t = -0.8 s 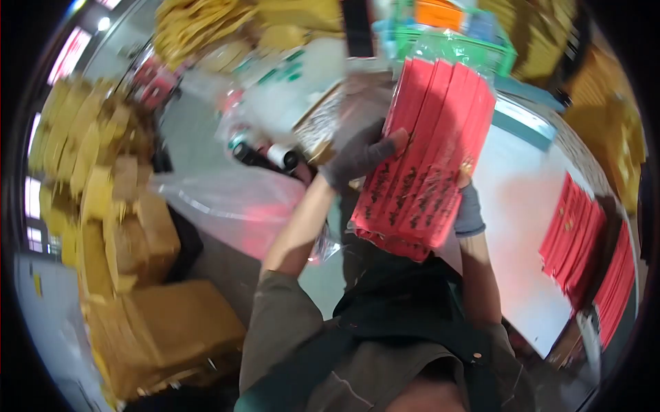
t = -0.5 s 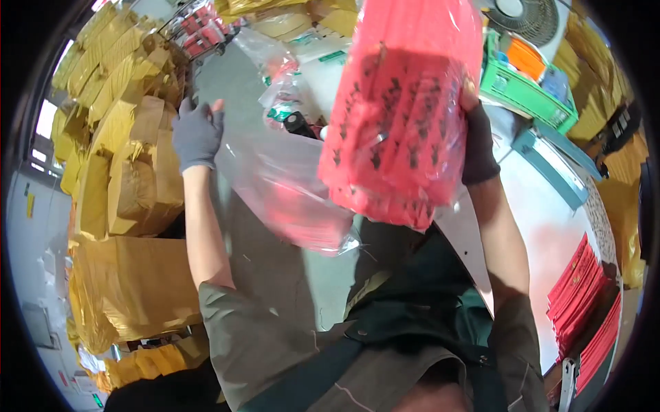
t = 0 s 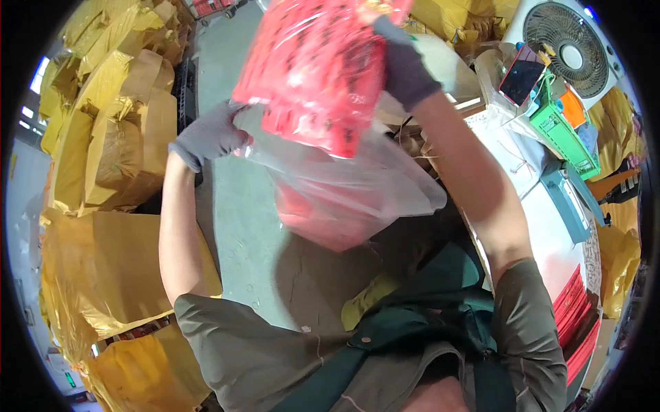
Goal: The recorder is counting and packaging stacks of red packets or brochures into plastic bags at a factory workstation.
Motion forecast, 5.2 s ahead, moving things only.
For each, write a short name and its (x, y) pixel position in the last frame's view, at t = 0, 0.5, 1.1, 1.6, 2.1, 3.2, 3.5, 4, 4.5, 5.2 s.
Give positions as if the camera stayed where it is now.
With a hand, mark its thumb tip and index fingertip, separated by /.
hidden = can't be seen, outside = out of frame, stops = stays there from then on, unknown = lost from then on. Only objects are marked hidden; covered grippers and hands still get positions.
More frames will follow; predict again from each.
bagged pack of red packets: (315, 62) (317, 177) (369, 191) hidden hidden hidden hidden hidden hidden hidden
large translucent plastic bag: (340, 187) (311, 161) (264, 159) (330, 158) stops
stack of long red packets: (572, 314) (572, 314) (572, 314) (572, 314) (554, 307) (550, 286) (557, 303) (487, 321) stops
small clear plastic bag: hidden hidden hidden hidden hidden hidden hidden hidden (472, 159) (521, 199)
left hand: (244, 139)/(248, 105) (226, 108)/(226, 85) (157, 111)/(162, 95) (503, 150)/(517, 125) (562, 255)/(561, 249) (518, 286)/(533, 285) (540, 296)/(559, 276) (513, 299)/(516, 285) (459, 145)/(456, 137) (523, 232)/(527, 230)
right hand: (361, 24)/(346, 28) (335, 182)/(332, 171) (356, 149)/(359, 144) (582, 264)/(595, 261) (566, 315)/(570, 325) (550, 337)/(565, 316) (567, 332)/(591, 319) (530, 293)/(524, 286) (525, 278)/(518, 272) (527, 282)/(522, 277)

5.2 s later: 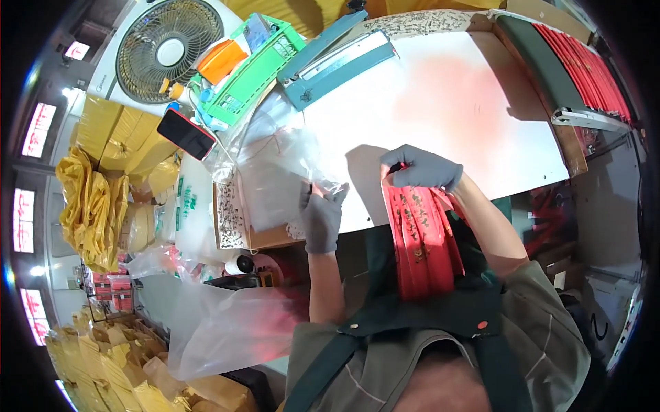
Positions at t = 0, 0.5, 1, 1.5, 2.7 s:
stack of long red packets: (422, 237) (427, 236) (417, 226) (413, 141) (363, 98)
small clear plastic bag: (289, 175) (310, 165) (375, 169) (409, 134) (365, 105)
left hand: (324, 181)/(326, 171) (308, 178)/(315, 178) (404, 233)/(394, 231) (345, 143)/(344, 138) (346, 82)/(343, 79)
right hand: (387, 184)/(382, 187) (396, 181)/(390, 182) (426, 213)/(429, 167) (488, 149)/(471, 128) (352, 19)/outside

